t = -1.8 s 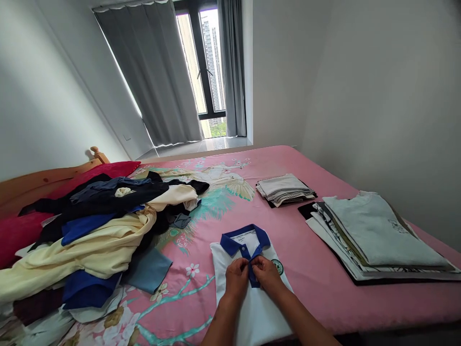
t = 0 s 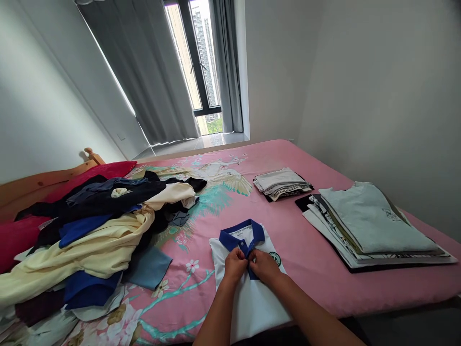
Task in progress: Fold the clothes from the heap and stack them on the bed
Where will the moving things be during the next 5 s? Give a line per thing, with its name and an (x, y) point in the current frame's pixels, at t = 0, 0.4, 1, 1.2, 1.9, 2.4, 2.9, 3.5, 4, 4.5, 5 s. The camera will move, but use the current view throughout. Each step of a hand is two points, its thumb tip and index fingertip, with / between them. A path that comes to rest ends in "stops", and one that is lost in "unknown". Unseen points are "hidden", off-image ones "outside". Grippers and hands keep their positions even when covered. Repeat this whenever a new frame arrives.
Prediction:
left hand: (244, 261)/(243, 259) (244, 262)/(242, 258) (246, 261)/(243, 257) (245, 262)/(243, 259) (246, 261)/(244, 259) (247, 260)/(245, 260) (247, 263)/(244, 261) (246, 263)/(244, 261) (247, 261)/(244, 262) (238, 247)/(241, 242) (240, 245)/(241, 245)
right hand: (252, 261)/(250, 259) (252, 261)/(251, 261) (253, 262)/(250, 260) (253, 262)/(250, 261) (251, 260)/(250, 261) (252, 262)/(251, 263) (251, 262)/(250, 262) (252, 263)/(251, 264) (248, 255)/(250, 260) (245, 243)/(246, 245) (247, 244)/(245, 246)

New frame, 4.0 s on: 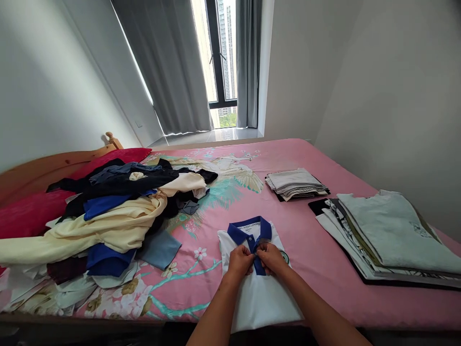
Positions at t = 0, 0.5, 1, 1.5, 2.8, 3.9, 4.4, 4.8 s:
left hand: (255, 255)/(252, 255) (247, 240)/(250, 236) (249, 239)/(249, 238) (247, 240)/(250, 241) (246, 241)/(246, 242) (231, 255)/(227, 243) (223, 230)/(221, 240) (224, 228)/(222, 237)
right hand: (256, 249)/(258, 254) (255, 237)/(255, 239) (256, 238)/(253, 240) (256, 237)/(252, 238) (252, 238)/(255, 244) (279, 241)/(280, 235) (273, 226)/(274, 232) (269, 222)/(270, 229)

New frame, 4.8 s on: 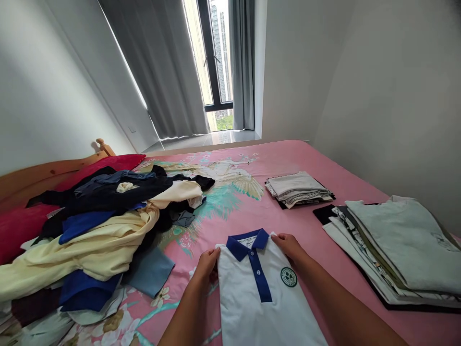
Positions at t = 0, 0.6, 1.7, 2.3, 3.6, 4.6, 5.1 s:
white polo shirt with blue collar: (264, 301) (267, 305) (266, 309) (266, 302) (270, 315) (269, 315) (276, 318)
left hand: (222, 247)/(221, 257) (223, 287)/(221, 307) (244, 296)/(243, 275) (231, 266)/(222, 252) outside (227, 310)/(236, 305) (230, 321)/(231, 296)
right hand: (273, 237)/(274, 244) (293, 283)/(298, 296) (277, 284)/(275, 267) (273, 260)/(278, 244) outside (303, 297)/(294, 297) (300, 288)/(291, 283)

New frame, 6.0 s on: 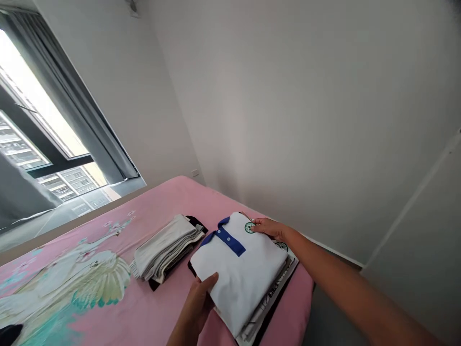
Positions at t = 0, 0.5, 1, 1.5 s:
left hand: (218, 271)/(214, 261) (236, 305)/(238, 314) (239, 345)/(237, 322) (221, 310)/(231, 319)
right hand: (248, 227)/(246, 226) (260, 234)/(266, 241) (267, 240)/(275, 249) (273, 241)/(281, 250)

